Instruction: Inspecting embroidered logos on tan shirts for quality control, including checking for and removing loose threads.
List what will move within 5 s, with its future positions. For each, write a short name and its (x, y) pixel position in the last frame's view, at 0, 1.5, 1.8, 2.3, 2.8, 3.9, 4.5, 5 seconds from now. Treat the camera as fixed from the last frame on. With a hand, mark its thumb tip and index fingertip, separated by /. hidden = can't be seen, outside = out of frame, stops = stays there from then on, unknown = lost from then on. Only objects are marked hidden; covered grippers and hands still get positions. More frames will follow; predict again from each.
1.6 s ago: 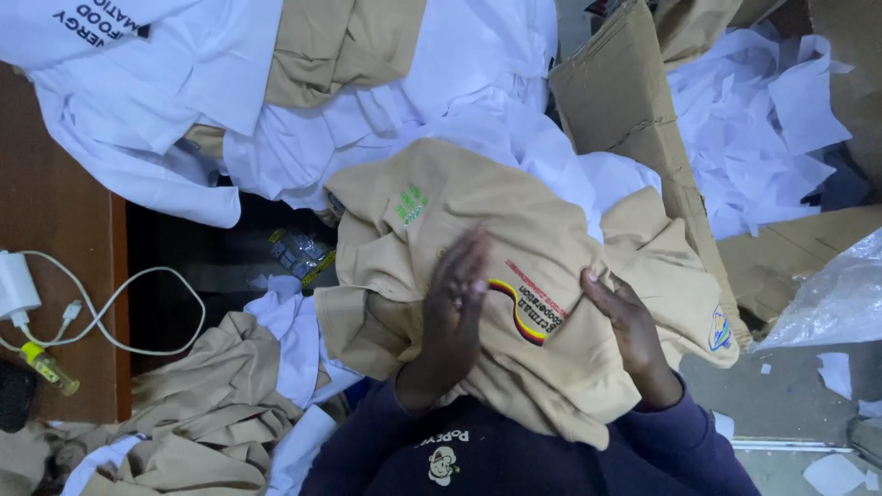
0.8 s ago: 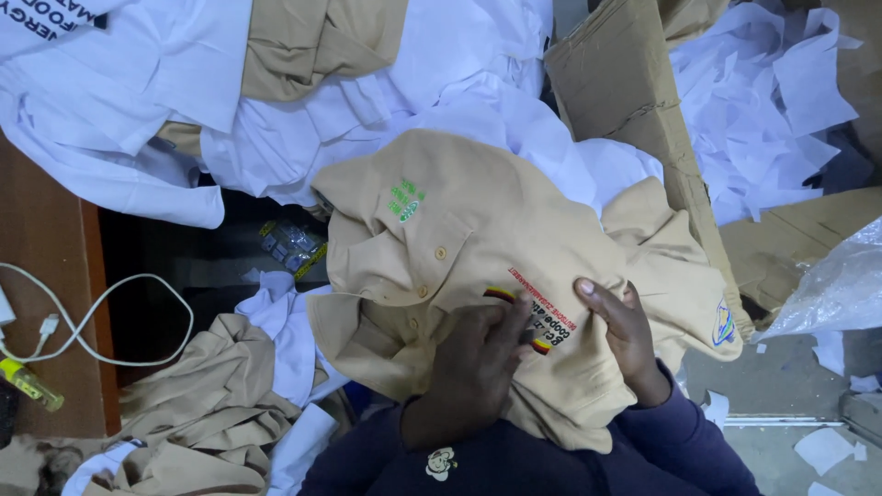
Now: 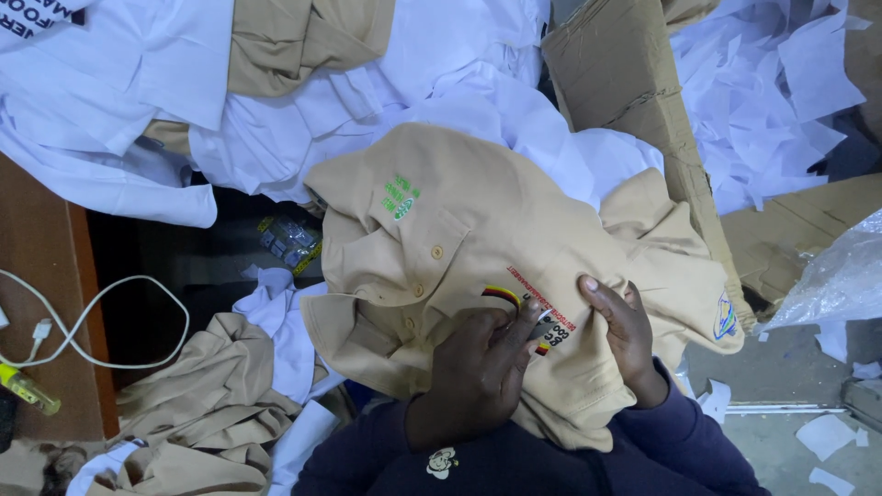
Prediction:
small metal thread snips: (536, 329) (535, 327) (535, 329) (539, 325) (538, 329) (540, 327) (530, 320) (511, 308)
left hand: (523, 344)/(534, 304) (532, 332)/(535, 302) (532, 333)/(538, 302) (533, 335)/(535, 298) (530, 339)/(536, 302) (535, 337)/(539, 301) (528, 329)/(528, 292) (500, 312)/(505, 290)
right hand: (583, 307)/(588, 281) (578, 302)/(578, 278) (579, 305)/(582, 278) (584, 281)/(573, 268) (584, 280)/(573, 262) (576, 312)/(587, 281) (590, 293)/(583, 276) (590, 309)/(562, 285)

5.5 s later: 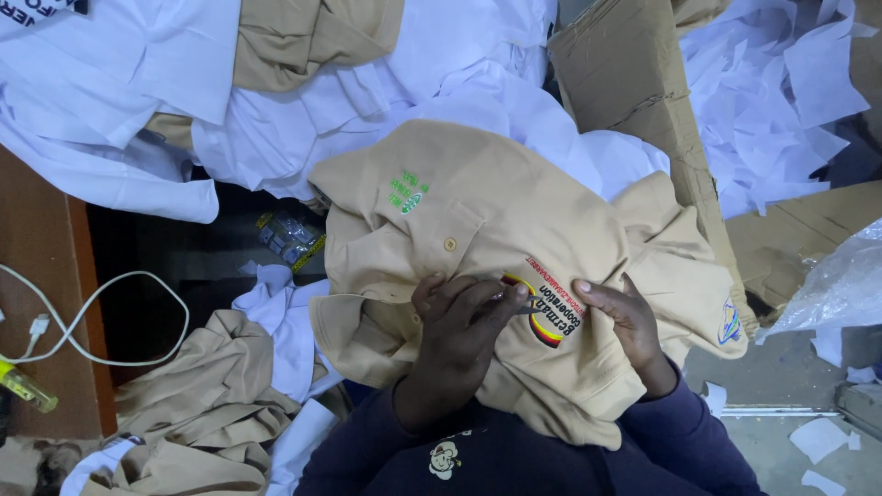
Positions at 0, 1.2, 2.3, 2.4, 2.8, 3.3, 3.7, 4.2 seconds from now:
small metal thread snips: (522, 307) (510, 302) (530, 363) (530, 361) (531, 358) (530, 359) (534, 357) (537, 356)
left hand: (499, 308)/(524, 292) (499, 307)/(505, 279) (528, 371)/(532, 338) (529, 370)/(533, 336) (530, 371)/(536, 332) stops
right hand: (589, 320)/(581, 289) (571, 353)/(570, 272) (563, 326)/(550, 290) (564, 327)/(552, 292) (565, 325)/(556, 285) (565, 326)/(552, 289) (566, 324)/(558, 278) (567, 324)/(570, 266)

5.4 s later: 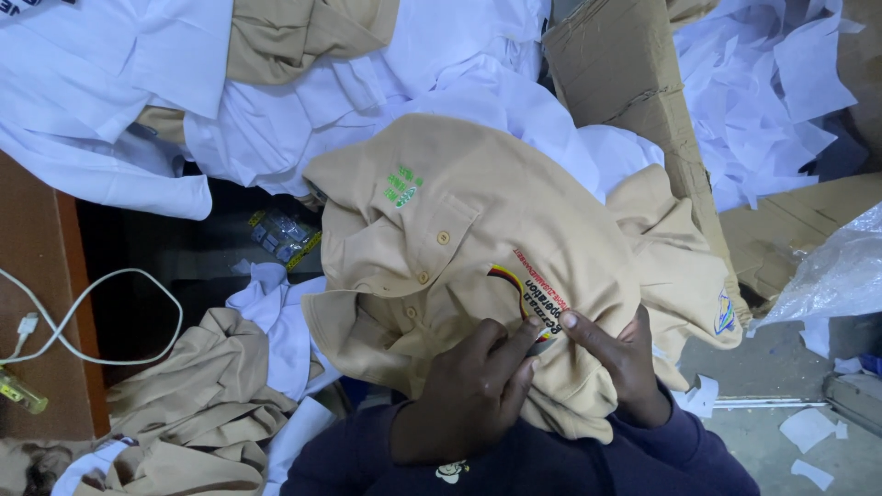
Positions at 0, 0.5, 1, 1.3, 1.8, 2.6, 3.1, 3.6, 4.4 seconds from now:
tan polo shirt with embroidered logos: (509, 267) (516, 265) (515, 265) (515, 265) (513, 266) (507, 279) (500, 275) (498, 272) (389, 342)
small metal thread snips: (536, 349) (534, 348) hidden hidden hidden hidden hidden hidden (469, 326)
left hand: (532, 367)/(538, 319) (528, 357)/(542, 321) (529, 350)/(547, 324) (531, 349)/(542, 320) (526, 349)/(543, 322) (446, 276)/(436, 224) (537, 392)/(583, 368) (424, 271)/(408, 231) (455, 324)/(496, 304)
right hand: (563, 314)/(561, 273) (566, 314)/(563, 270) (564, 312)/(556, 274) (566, 312)/(559, 273) (567, 313)/(564, 273) (575, 328)/(558, 293) (577, 301)/(562, 279) (597, 332)/(584, 303) (487, 310)/(465, 256)

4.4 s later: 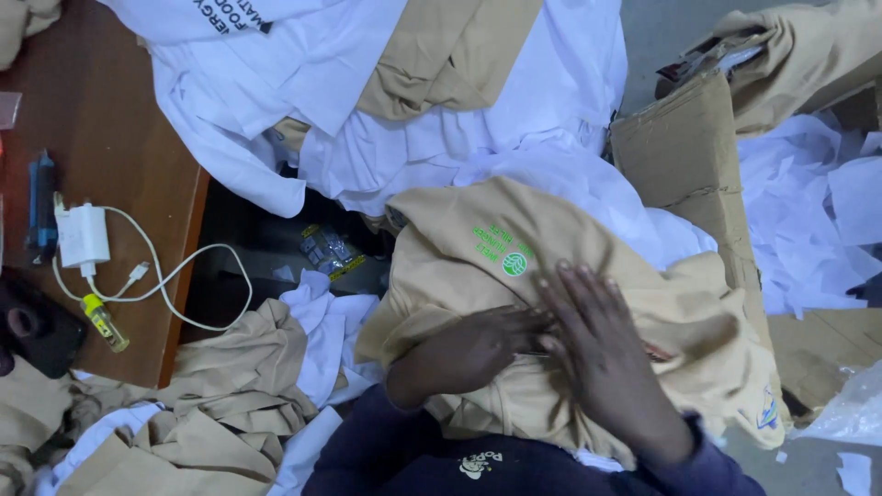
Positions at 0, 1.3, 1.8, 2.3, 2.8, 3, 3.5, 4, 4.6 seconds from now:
tan polo shirt with embroidered logos: (537, 310) (719, 345) stops
tan polo shirt with embroidered logos: hidden outside outside (470, 221) (533, 270) (537, 294) (529, 306) (553, 310) (525, 323)
small metal thread snips: (531, 350) outside (341, 50) (394, 110) (435, 156) (387, 184) (590, 423) (589, 458) (516, 468)
left hand: (520, 344)/(557, 335) outside (294, 96)/(308, 86) (466, 464)/(497, 449) (441, 171)/(430, 144) (396, 178)/(396, 197) (573, 426)/(615, 407) (582, 457)/(594, 451) outside/(543, 481)
right hand: (550, 338)/(542, 285) (527, 307)/(526, 274) (531, 298)/(521, 285) (528, 266)/(503, 251) (540, 376)/(525, 346) (546, 346)/(578, 367) (667, 311)/(649, 310) (661, 326)/(651, 303) (557, 340)/(544, 342)

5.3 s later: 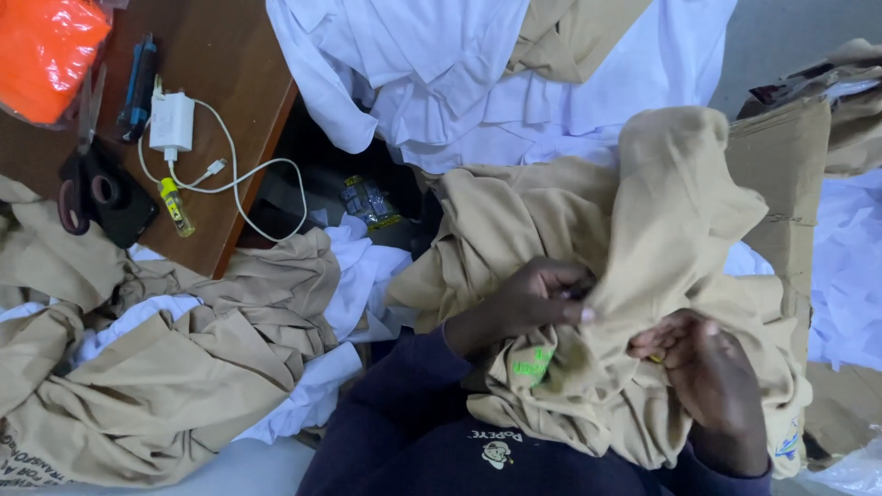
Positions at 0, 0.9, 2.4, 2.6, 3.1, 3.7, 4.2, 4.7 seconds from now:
tan polo shirt with embroidered logos: (606, 296) (622, 279) (590, 288) (572, 283) (575, 277) (573, 279) (563, 281) (565, 280)
small metal thread snips: hidden (439, 214) (618, 314) (616, 340) (626, 346) (629, 347) (616, 337) (621, 341)
left hand: (594, 317)/(607, 301) (465, 210)/(475, 197) (617, 334)/(622, 276) (602, 356)/(616, 318) (611, 359)/(626, 329) (613, 362)/(633, 328) (601, 346)/(615, 315) (609, 355)/(621, 328)
right hand: (707, 324)/(656, 329) (596, 370)/(590, 366) (649, 332)/(663, 298) (657, 335)/(661, 305) (656, 339)/(659, 321) (656, 344)/(666, 313) (643, 371)/(654, 355) (650, 368)/(655, 356)

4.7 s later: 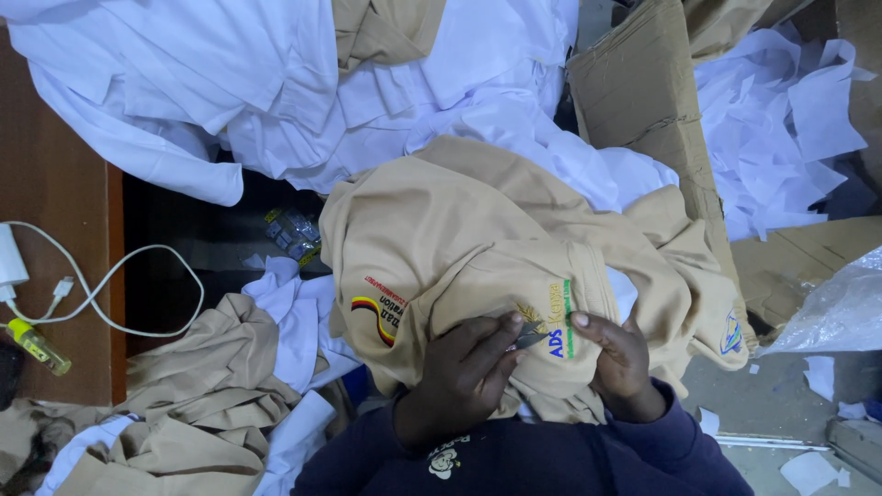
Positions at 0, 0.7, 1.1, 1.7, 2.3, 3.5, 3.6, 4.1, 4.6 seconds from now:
small metal thread snips: (525, 335) (512, 329) (517, 323) (512, 326) (518, 321) (506, 316) stops
left hand: (520, 352)/(519, 323) (500, 338)/(501, 318) (507, 336)/(505, 311) (505, 342)/(499, 313) (506, 335)/(507, 313) (500, 328)/(495, 306) (500, 334)/(491, 307) (502, 334)/(494, 305) (493, 330)/(501, 310)
right hand: (579, 331)/(578, 320) (578, 319)/(549, 289) (579, 334)/(572, 314) (587, 318)/(547, 288) (588, 319)/(550, 293) (598, 311)/(559, 290) (597, 308)/(557, 290) (597, 308)/(563, 293) (595, 307)/(552, 291)

